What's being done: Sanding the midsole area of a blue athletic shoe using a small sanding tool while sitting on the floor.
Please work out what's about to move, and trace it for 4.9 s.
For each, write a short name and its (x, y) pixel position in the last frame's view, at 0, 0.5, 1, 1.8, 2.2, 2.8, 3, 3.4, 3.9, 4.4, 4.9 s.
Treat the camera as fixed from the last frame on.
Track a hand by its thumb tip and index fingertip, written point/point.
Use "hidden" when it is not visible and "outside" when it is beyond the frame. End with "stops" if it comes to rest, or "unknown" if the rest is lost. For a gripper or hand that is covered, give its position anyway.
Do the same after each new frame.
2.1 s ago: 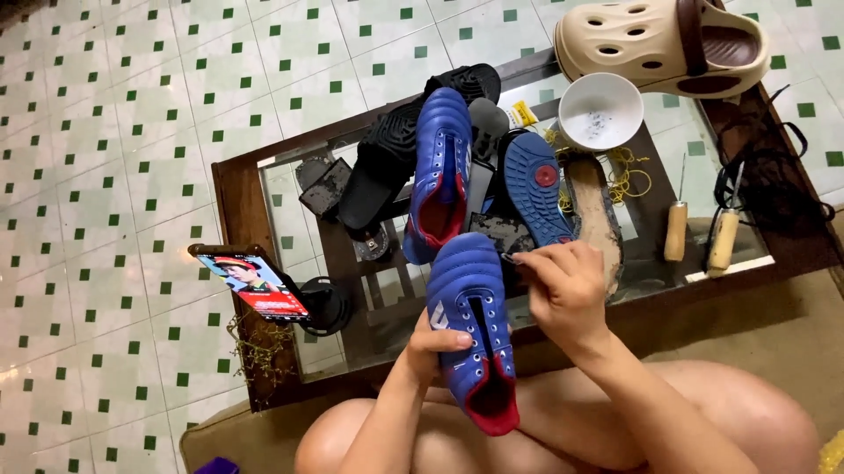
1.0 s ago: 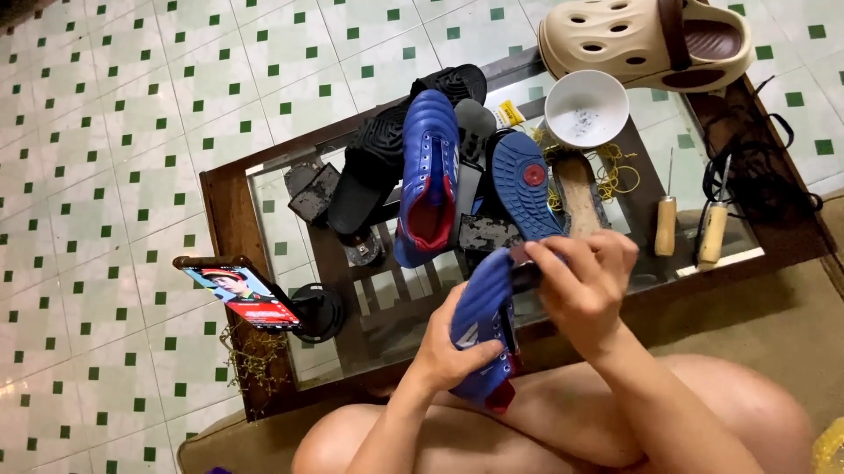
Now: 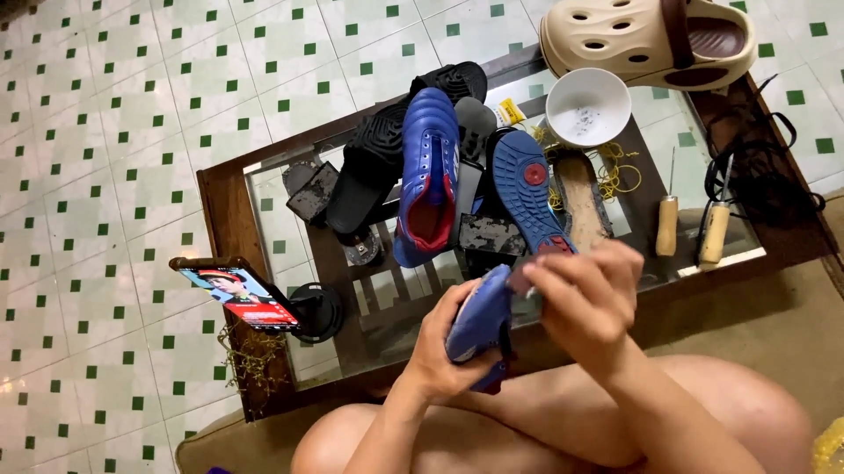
blue athletic shoe with red lining: (481, 325) (480, 319) (484, 320) (485, 315) (489, 314) (488, 310) (490, 312) (489, 310) (483, 309) (481, 315) (473, 313)
small maroon sanding strip: (524, 278) (535, 277) (532, 290) (538, 277) (549, 258) (529, 290) (550, 252) (557, 256) (536, 291) (547, 262) (558, 270)
left hand: (493, 358)/(490, 282) (489, 351)/(479, 282) (490, 350)/(475, 282) (494, 352)/(479, 279) (494, 349)/(483, 280) (497, 344)/(483, 278) (496, 343)/(482, 280) (494, 340)/(478, 278) (489, 338)/(473, 275) (485, 340)/(472, 279) (471, 336)/(463, 274)
right hand: (521, 269)/(526, 267) (532, 269)/(537, 268) (528, 285)/(526, 288) (524, 278)/(529, 285) (532, 260)/(531, 266) (512, 297)/(510, 301) (541, 247)/(535, 253) (541, 251)/(544, 260) (520, 295)/(518, 301) (519, 257)/(533, 265) (549, 276)/(545, 280)

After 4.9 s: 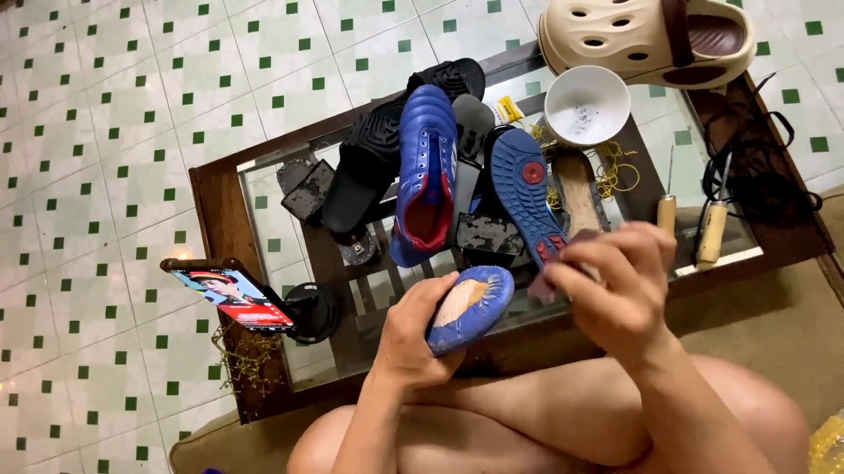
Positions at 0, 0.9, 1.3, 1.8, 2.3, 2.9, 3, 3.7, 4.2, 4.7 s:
blue athletic shoe with red lining: (470, 312) (472, 316) (475, 325) (474, 331) (478, 329) (481, 345) (471, 351) (456, 360) (449, 358) (460, 345)
small maroon sanding strip: (557, 270) (533, 300) (537, 298) (529, 268) (532, 300) (527, 251) (535, 248) (540, 298) (526, 290) (526, 265)
left hand: (468, 335)/(460, 273) (474, 335)/(464, 277) (468, 345)/(468, 286) (477, 356)/(471, 295) (484, 360)/(482, 290) (485, 373)/(487, 289) (460, 353)/(472, 304) (453, 328)/(488, 317) (442, 318)/(470, 294) (450, 310)/(470, 278)
right hand: (547, 276)/(543, 279) (532, 307)/(521, 319) (509, 303)/(524, 298) (545, 265)/(533, 256) (519, 302)/(528, 295) (538, 249)/(532, 242) (548, 245)/(540, 238) (520, 309)/(515, 317) (502, 317)/(507, 320) (531, 254)/(523, 261)

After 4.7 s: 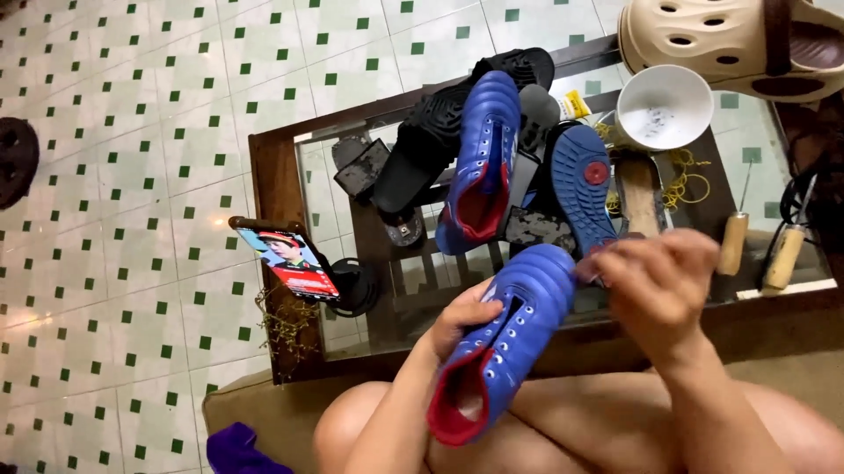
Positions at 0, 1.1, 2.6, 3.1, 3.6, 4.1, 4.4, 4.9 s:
blue athletic shoe with red lining: (506, 340) (524, 283) (537, 296) (533, 300) (539, 300) (530, 313) stops
small maroon sanding strip: (595, 265) (559, 295) (583, 284) (550, 302) (553, 290) (552, 285) (538, 300) (551, 285)
left hand: (500, 303)/(521, 272) (427, 281)/(426, 253) (514, 282)/(542, 279) (549, 323)/(549, 253) (560, 322)/(545, 250) (555, 320)/(551, 287) (554, 326)/(551, 302) (551, 328)/(552, 294)
right hand: (603, 254)/(592, 261) (555, 293)/(556, 288) (587, 277)/(576, 269) (577, 289)/(563, 291) (575, 281)/(563, 277) (572, 269)/(560, 267) (559, 288)/(545, 279) (571, 263)/(561, 269)

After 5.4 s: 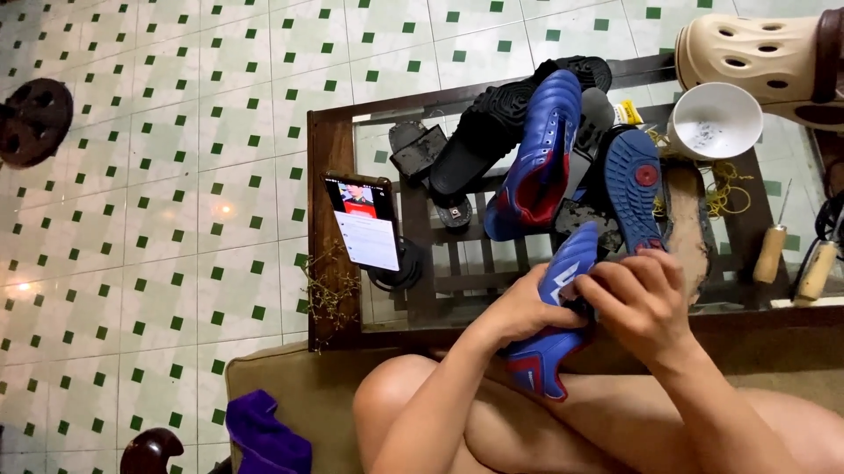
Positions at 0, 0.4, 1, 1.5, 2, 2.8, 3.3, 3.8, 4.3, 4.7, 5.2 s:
blue athletic shoe with red lining: (554, 311) (554, 309) (553, 309) (554, 308) (553, 310) (554, 307) (553, 308) (552, 285) (556, 299) stops
small maroon sanding strip: (571, 291) (574, 284) (604, 258) (588, 279) (588, 273) (598, 264) (613, 261) (629, 252) (587, 265) (574, 264) (569, 264)
left hand: (577, 321)/(579, 292) (575, 321)/(573, 292) (572, 323)/(565, 273) (574, 324)/(561, 268) (574, 327)/(566, 273) (569, 328)/(560, 267) (569, 327)/(559, 266) (568, 311)/(531, 247) (553, 289)/(550, 265) (551, 279)/(543, 256) (545, 281)/(534, 244)
right hand: (588, 280)/(582, 272) (592, 273)/(585, 265) (620, 250)/(614, 245) (588, 265)/(601, 264) (587, 257)/(597, 256) (603, 251)/(607, 253) (618, 250)/(625, 252) (632, 263)/(630, 246) (601, 270)/(591, 261) (585, 261)/(579, 261) (581, 263)/(573, 261)

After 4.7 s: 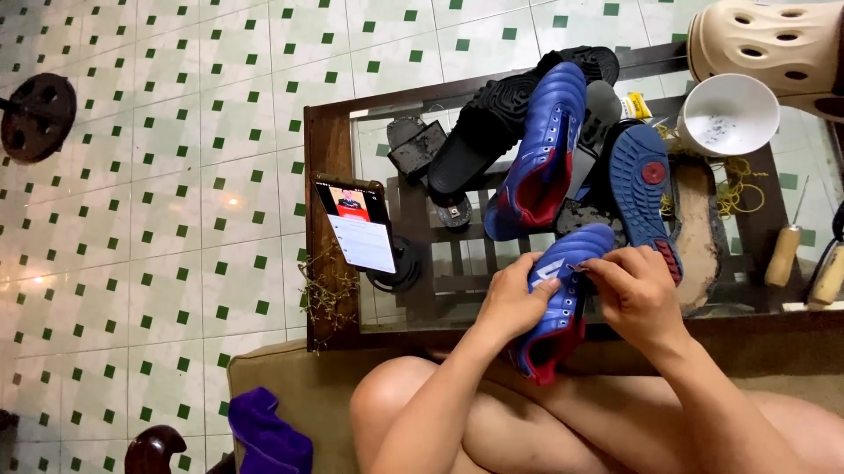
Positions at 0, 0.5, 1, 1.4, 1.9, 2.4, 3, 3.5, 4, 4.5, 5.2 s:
blue athletic shoe with red lining: (557, 302) (556, 299) (561, 304) (574, 300) (564, 309) (568, 317) (572, 323) (568, 324) (564, 323) stops
small maroon sanding strip: (579, 269) (574, 268) (577, 270) (590, 262) (585, 271) (595, 283) (622, 254) (600, 291) (598, 286) (618, 261) (601, 278)
left hand: (555, 283)/(547, 259) (548, 286)/(538, 247) (562, 293)/(543, 272) (584, 296)/(562, 267) (559, 259)/(572, 247) (567, 279)/(587, 257) (566, 284)/(590, 265) (563, 277)/(585, 261) (552, 281)/(580, 260) (553, 281)/(573, 259) (556, 281)/(573, 258)
right hand: (590, 265)/(584, 265) (586, 267)/(577, 265) (589, 266)/(583, 266) (600, 264)/(594, 264) (598, 272)/(588, 265) (620, 272)/(607, 272) (648, 248)/(640, 247) (596, 281)/(611, 279) (599, 274)/(609, 272) (643, 255)/(632, 252) (592, 272)/(608, 265)

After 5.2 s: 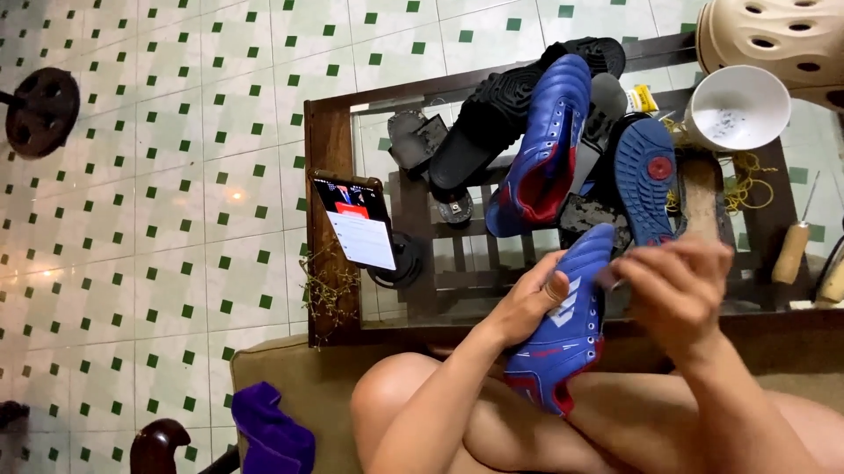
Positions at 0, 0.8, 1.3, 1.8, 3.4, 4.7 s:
blue athletic shoe with red lining: (564, 320) (564, 320) (561, 319) (558, 302) (576, 288) (585, 288)
small maroon sanding strip: (608, 276) (615, 270) (624, 269) (640, 272) (614, 314) (626, 321)
left hand: (561, 279)/(579, 256) (567, 282)/(581, 255) (566, 280)/(577, 254) (561, 273)/(551, 234) (341, 355)/(327, 408) (539, 295)/(516, 236)
right hand: (599, 270)/(615, 263) (611, 259)/(619, 259) (625, 257)/(633, 256) (640, 288)/(632, 273) (618, 313)/(607, 312) (622, 325)/(612, 318)

